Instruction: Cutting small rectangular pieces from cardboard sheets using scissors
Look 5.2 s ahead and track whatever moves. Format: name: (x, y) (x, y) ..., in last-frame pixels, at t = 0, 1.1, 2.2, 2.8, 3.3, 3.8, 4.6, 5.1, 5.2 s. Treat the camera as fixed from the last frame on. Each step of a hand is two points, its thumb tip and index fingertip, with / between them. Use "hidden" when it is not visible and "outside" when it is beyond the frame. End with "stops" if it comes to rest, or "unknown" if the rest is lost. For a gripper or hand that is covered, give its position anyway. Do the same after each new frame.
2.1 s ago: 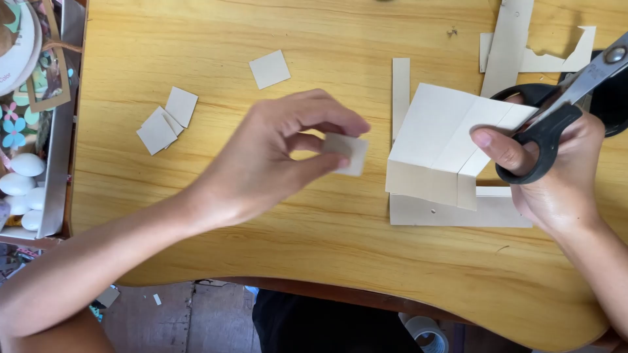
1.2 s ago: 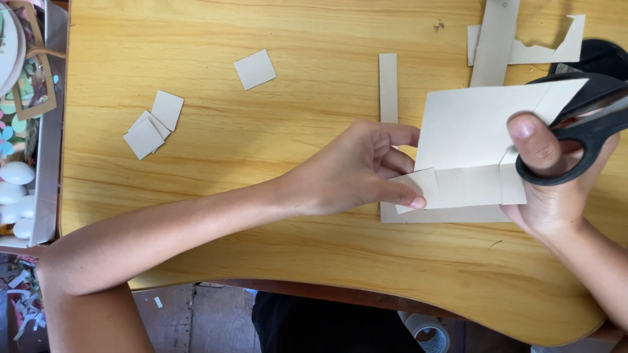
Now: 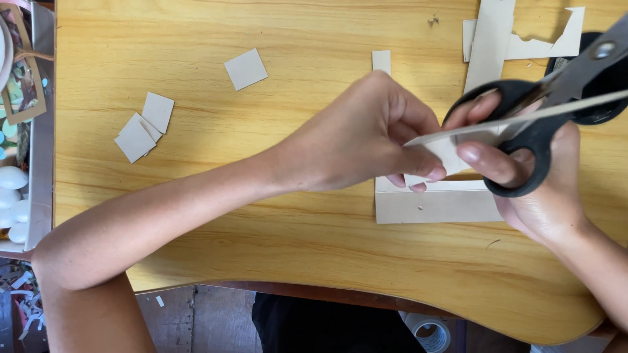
black-handled scissors: (554, 96) (574, 121) (563, 133) (562, 132) (557, 129) (556, 128) (550, 116) (457, 155) (459, 153)
large creased cardboard sheet: (486, 132) (501, 100) (496, 104) (493, 105) (488, 100) (487, 97) (479, 75) (491, 19) (496, 24)
small rectangular cardboard template: (432, 162) (450, 141) (444, 145) (443, 145) (438, 149) (437, 148) (429, 137) (407, 36) (416, 51)
left hand: (448, 176)/(442, 175) (426, 151)/(430, 132) (423, 149)/(422, 136) (421, 147)/(422, 138) (426, 152)/(440, 128) (427, 151)/(440, 127) (421, 141)/(430, 118) (398, 83)/(399, 33) (390, 79)/(389, 25)
right hand: (463, 148)/(474, 117) (474, 136)/(487, 147) (470, 138)/(495, 105) (467, 139)/(493, 107) (461, 145)/(478, 155) (462, 144)/(476, 159) (467, 153)/(479, 170) (436, 237)/(422, 141) (438, 234)/(430, 139)

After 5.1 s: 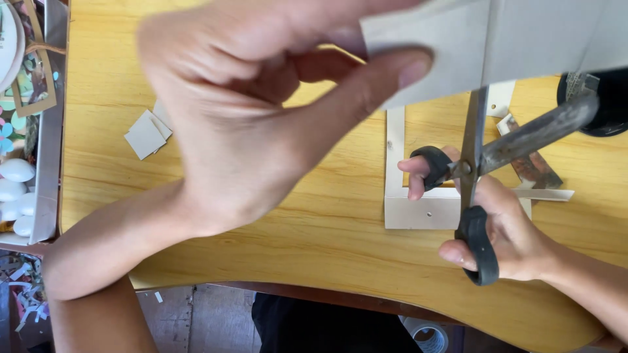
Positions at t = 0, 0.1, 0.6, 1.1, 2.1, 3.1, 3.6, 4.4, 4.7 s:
black-handled scissors: (471, 169) (473, 166) (476, 160) (477, 160) (477, 162) (440, 199) (474, 175) (456, 200) (450, 199)
large creased cardboard sheet: (520, 39) (524, 44) (525, 52) (521, 57) (524, 58) (493, 15) (435, 34) (508, 102) (511, 104)
small rectangular cardboard template: (432, 51) (439, 66) (457, 97) (460, 102) (463, 109) (396, 22) (353, 83) (365, 163) (370, 164)
left hand: (417, 97)/(424, 49) (409, 92)/(414, 40) (279, 89)/(271, 70) (288, 112)/(283, 95) (293, 121)/(290, 103) (300, 120)/(300, 100) (283, 116)/(283, 96) (281, 115)/(284, 93) (278, 116)/(280, 94)
right hand: (447, 249)/(436, 152) (449, 246)/(444, 151) (449, 243)/(448, 153) (451, 242)/(450, 153) (441, 237)/(448, 161) (448, 269)/(421, 220) (495, 244)/(444, 208) (494, 269)/(447, 208) (497, 270)/(439, 228)

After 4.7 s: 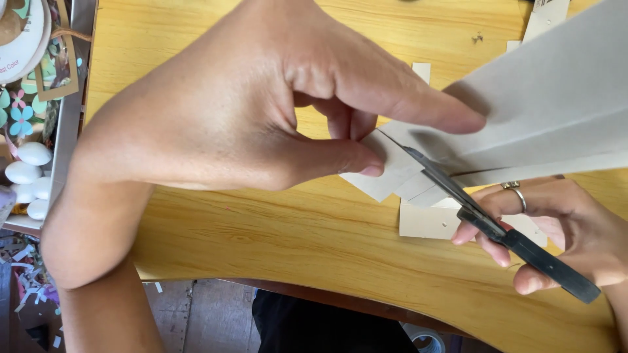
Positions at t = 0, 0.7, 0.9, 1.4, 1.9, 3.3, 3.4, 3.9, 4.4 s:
large creased cardboard sheet: (535, 118) (534, 129) (533, 127) (533, 118) (524, 116) (540, 139) (541, 135) (546, 135) (541, 127)
small rectangular cardboard template: (385, 169) (388, 169) (388, 168) (386, 162) (389, 167) (409, 205) (409, 202) (413, 210) (409, 201)
left hand: (295, 115)/(300, 93) (282, 127)/(289, 107) (290, 128)/(298, 108) (291, 126)/(301, 106) (294, 127)/(306, 108) (412, 193)/(503, 150) (413, 189)/(504, 146) (416, 203)/(513, 142) (413, 187)/(510, 133)
right hand: (521, 286)/(458, 239) (507, 288)/(462, 213) (505, 285)/(457, 224) (488, 272)/(454, 219) (474, 268)/(453, 219) (481, 281)/(453, 220) (478, 280)/(452, 215) (483, 283)/(458, 217) (476, 278)/(458, 218)

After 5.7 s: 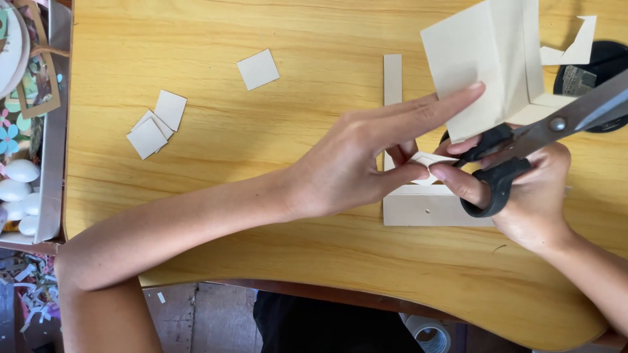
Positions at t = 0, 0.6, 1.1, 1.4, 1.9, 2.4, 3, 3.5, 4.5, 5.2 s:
black-handled scissors: (535, 135) (531, 126) (558, 119) (547, 99) (486, 162) (486, 153) (484, 152) (542, 129) (538, 110) (513, 127)
large creased cardboard sheet: (486, 69) (284, 109) (318, 113) stops
small rectangular cardboard template: (428, 169) (423, 166) (445, 152) (442, 114) (457, 154) (455, 144) (449, 143) (446, 133) (151, 136) (304, 180)
small rectangular cardboard piece: (438, 160) (428, 157) (456, 143) (452, 108) (471, 146) (467, 139) (462, 138) (459, 132) (156, 140) (153, 130)
left hand: (439, 166)/(472, 94) (267, 139)/(253, 64) (451, 154)/(447, 167) (435, 107)/(443, 99) (449, 154)/(459, 146) (445, 143)/(460, 136) (442, 142)/(457, 134) (442, 131)/(458, 135) (139, 129)/(142, 126) (292, 196)/(287, 183)
right hand: (434, 169)/(450, 154) (437, 167)/(458, 149) (454, 158)/(474, 149) (485, 180)/(486, 174) (451, 249)/(434, 189) (439, 234)/(431, 186) (434, 224)/(436, 195) (475, 192)/(475, 193) (469, 153)/(461, 152) (435, 189)/(439, 158)

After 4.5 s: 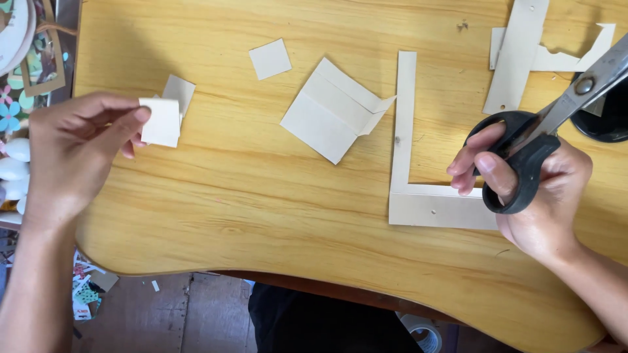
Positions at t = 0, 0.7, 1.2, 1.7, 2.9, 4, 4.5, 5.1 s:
black-handled scissors: (554, 116) (528, 132) (536, 139) (572, 124) (522, 122) (500, 146) (481, 160) (484, 160)
large creased cardboard sheet: (334, 110) (334, 110) (334, 110) (366, 82) (372, 80) (452, 189) (436, 191) (438, 190)
small rectangular cardboard template: (157, 121) (311, 176) (435, 171) (459, 149) (437, 171) (422, 173) stops
left hand: (145, 113)/(148, 109) (300, 189)/(295, 176) (397, 176)/(377, 139) (354, 112)/(356, 83) (361, 164)/(367, 177) (395, 274)/(405, 239) (386, 251)/(394, 227) (391, 250)/(392, 228)
right hand: (481, 155)/(471, 154) (444, 190)/(450, 159) (443, 180)/(455, 161) (472, 155)/(481, 154) (446, 176)/(458, 155) (430, 214)/(433, 175) (417, 217)/(422, 187) (415, 219)/(421, 188)

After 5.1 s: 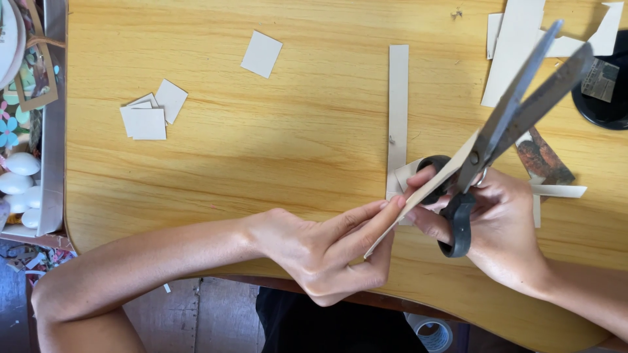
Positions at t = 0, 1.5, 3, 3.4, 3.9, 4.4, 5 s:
black-handled scissors: (479, 154) (532, 109) (564, 147) (564, 144) (549, 132) (436, 199) (578, 148)
large creased cardboard sheet: (424, 191) (405, 199) (387, 118) (380, 111) (387, 54) (354, 42) (373, 50)
small rectangular cardboard template: (407, 175) (407, 175) (407, 175) (407, 175) (407, 175) (407, 175) (454, 143)
left hand: (380, 254)/(383, 229) (341, 212)/(341, 225) (364, 192)/(364, 94) (361, 188)/(376, 169) (330, 126)/(345, 107) (298, 85)/(299, 43) (305, 98)/(329, 87)
right hand: (410, 218)/(415, 186) (455, 187)/(445, 178) (454, 164)/(470, 159) (457, 163)/(470, 158) (444, 158)/(456, 150) (483, 202)/(433, 171) (483, 156)/(494, 132)

